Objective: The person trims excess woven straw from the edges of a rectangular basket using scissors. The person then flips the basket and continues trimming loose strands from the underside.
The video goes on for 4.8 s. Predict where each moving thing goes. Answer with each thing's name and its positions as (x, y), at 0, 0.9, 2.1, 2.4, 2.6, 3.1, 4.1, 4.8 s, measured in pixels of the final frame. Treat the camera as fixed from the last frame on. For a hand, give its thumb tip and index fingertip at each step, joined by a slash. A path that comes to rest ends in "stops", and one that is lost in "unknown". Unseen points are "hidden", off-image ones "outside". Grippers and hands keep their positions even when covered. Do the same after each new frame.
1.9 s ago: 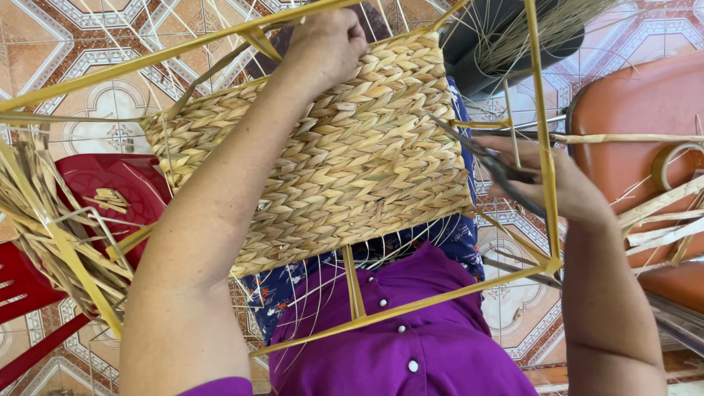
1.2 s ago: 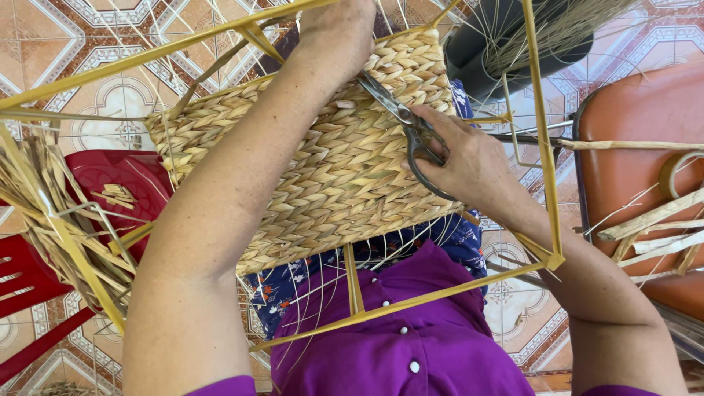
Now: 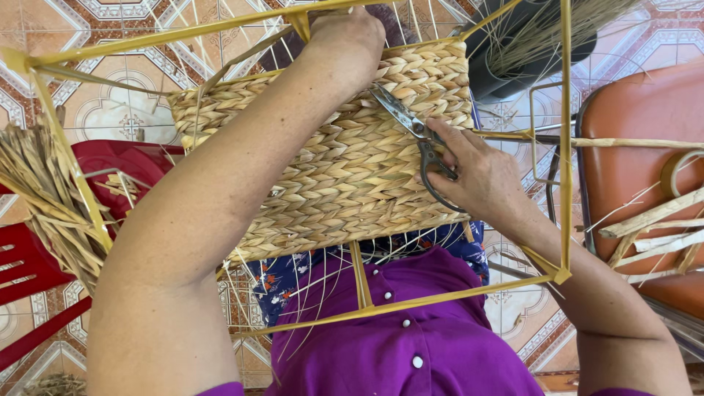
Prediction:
black-handled metal scissors: (422, 134) (430, 141) (442, 167) (414, 123) (407, 117) (407, 114) (396, 125) (396, 128)
left hand: (359, 60)/(362, 38) (370, 105)/(373, 79) (276, 107)/(279, 99) (302, 104)/(317, 81) (299, 112)/(325, 77) (311, 103)/(334, 78) (338, 87)/(332, 86) (343, 85)/(338, 87)
right hand: (428, 174)/(434, 118) (441, 175)/(435, 125) (452, 192)/(444, 143) (427, 147)/(417, 101) (415, 138)/(407, 91) (416, 139)/(410, 91) (405, 149)/(399, 102) (408, 156)/(403, 108)

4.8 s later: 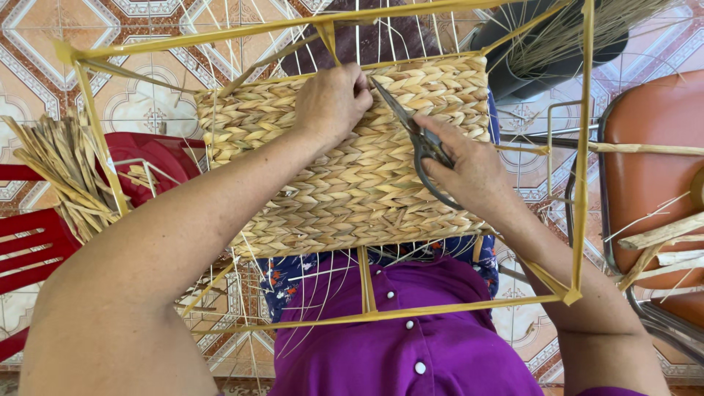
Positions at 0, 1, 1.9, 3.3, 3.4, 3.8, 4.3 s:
black-handled metal scissors: (418, 134) (420, 133) (398, 119) (407, 118) (404, 116) (405, 120) (386, 136)
left hand: (368, 91)/(363, 93) (290, 94)/(299, 87) (341, 73)/(332, 66) (332, 76)/(322, 56) (331, 73)/(325, 57) (325, 55)/(325, 43) (308, 113)/(304, 92)
right hand: (429, 162)/(426, 114) (427, 167)/(424, 114) (409, 143)/(397, 95) (414, 145)/(403, 98) (414, 143)/(400, 96) (412, 150)/(399, 99) (401, 157)/(376, 116)

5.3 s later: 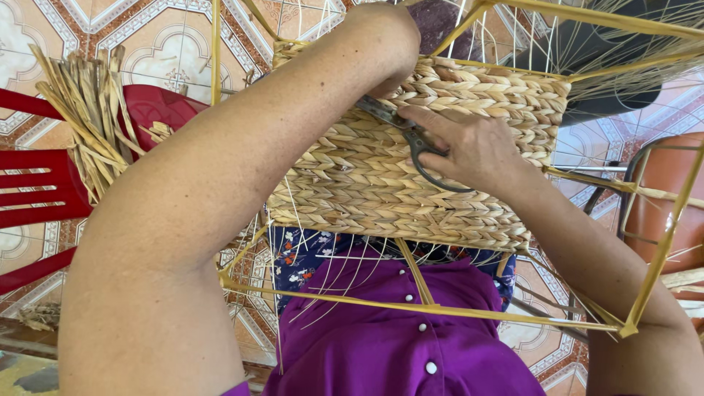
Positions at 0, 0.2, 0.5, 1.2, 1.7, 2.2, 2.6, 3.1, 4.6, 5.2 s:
woven straw basket with yellow wire frame: (409, 152) (408, 151) (409, 152) (409, 153) (405, 154) (399, 151) (399, 152) (418, 145) (418, 158) (423, 158)
black-handled metal scissors: (409, 131) (406, 130) (414, 131) (402, 101) (376, 91) (346, 86) (346, 85) (463, 121) hidden (489, 175)
left hand: (360, 85)/(371, 71) (361, 86)/(374, 66) (382, 83)/(393, 64) (218, 47)/(222, 33) (268, 48)/(286, 10) (247, 49)/(264, 39) (252, 53)/(269, 44) (296, 48)/(294, 31) (286, 126)/(292, 95) (297, 122)/(302, 103)
right hand: (418, 159)/(405, 111) (417, 165)/(401, 114) (422, 158)/(405, 110) (411, 124)/(401, 81) (385, 112)/(373, 61) (359, 116)/(345, 57) (359, 110)/(345, 58) (471, 141)/(466, 98) (660, 315)/(645, 269) (515, 216)/(493, 158)

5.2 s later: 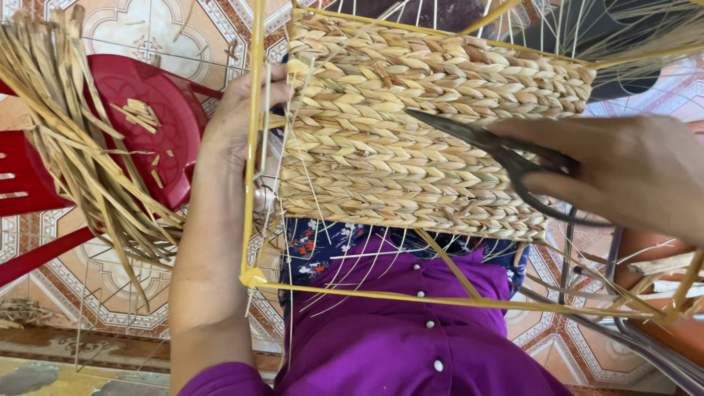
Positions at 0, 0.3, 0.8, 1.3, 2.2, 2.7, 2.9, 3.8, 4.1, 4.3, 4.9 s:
woven straw basket with yellow wire frame: (427, 132) (428, 135) (436, 136) (430, 137) (413, 131) (410, 137) (409, 129) (411, 132) (413, 133) (411, 132) (407, 135)
black-handled metal scissors: (500, 148) (430, 122) (419, 114) (415, 107) (683, 254) (610, 225) (636, 245) (474, 158) (469, 158) (463, 157) (513, 178)
left hand: (294, 94)/(297, 73) (321, 111)/(311, 83) (330, 114)/(320, 75) (325, 101)/(307, 73) (333, 116)/(332, 76) (396, 111)/(391, 105) (386, 110)/(382, 103) (391, 118)/(392, 105) (389, 122)/(395, 105) (391, 120)/(397, 105) (418, 57)/(429, 54)
right hand: (526, 190)/(504, 130) (445, 147)/(413, 99) (432, 130)/(407, 99) (421, 128)/(395, 94) (666, 225)/(677, 206) (608, 243)/(613, 206) (634, 260)/(622, 223) (478, 186)/(479, 141) (474, 183)/(472, 139) (471, 185)/(465, 138) (510, 205)/(517, 159)

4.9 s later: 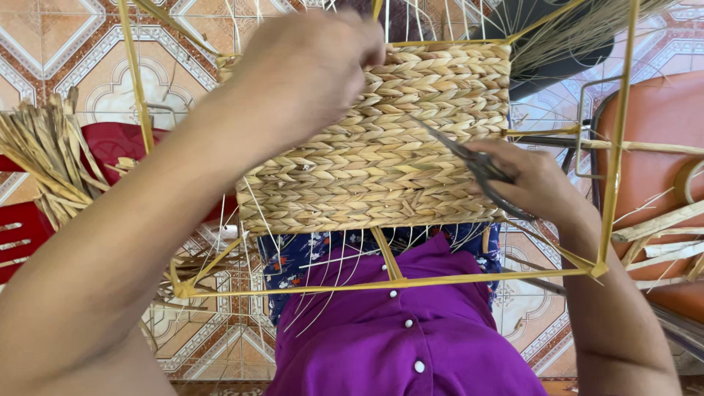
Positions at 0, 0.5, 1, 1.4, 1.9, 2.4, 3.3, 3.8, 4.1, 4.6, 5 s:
woven straw basket with yellow wire frame: (368, 139) (366, 129) outside outside outside outside (376, 113) (353, 122) (353, 117) stops
black-handled metal scissors: (475, 163) (670, 183) hidden hidden hidden hidden (600, 115) (548, 116) (552, 96) (535, 96) (527, 97)
left hand: (338, 66)/(347, 62) (160, 58)/(168, 25) outside outside outside outside (152, 46)/outside (424, 46)/(449, 46) (422, 80)/(427, 65) (449, 59)/(455, 55) (450, 60)/(458, 57)
right hand: (478, 189)/(476, 143) (613, 193)/(624, 166) outside outside outside (692, 152)/outside (531, 153)/(536, 111) (502, 162)/(501, 118) (502, 156)/(507, 109) (489, 151)/(495, 103) (484, 152)/(493, 102)

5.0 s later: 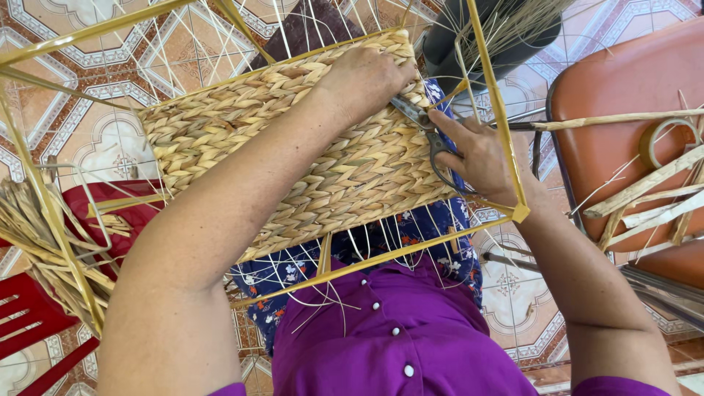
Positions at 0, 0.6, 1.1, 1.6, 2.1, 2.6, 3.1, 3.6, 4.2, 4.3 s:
woven straw basket with yellow wire frame: (305, 148) (324, 153) (311, 149) (277, 137) (5, 142) (127, 142) (217, 117) (203, 106) (249, 88) (266, 85)
black-handled metal scissors: (431, 130) (551, 211) (626, 172) (652, 190) stops
left hand: (390, 77)/(397, 72) (327, 77)/(333, 63) unknown
right hand: (439, 162)/(437, 112) (568, 195)/(567, 157) (631, 169)/(660, 140) (641, 121)/(663, 100) (671, 8)/outside (374, 62)/(356, 13) (335, 76)/(348, 63) (662, 142)/(633, 145) (448, 196)/(461, 164) (477, 174)/(487, 141)

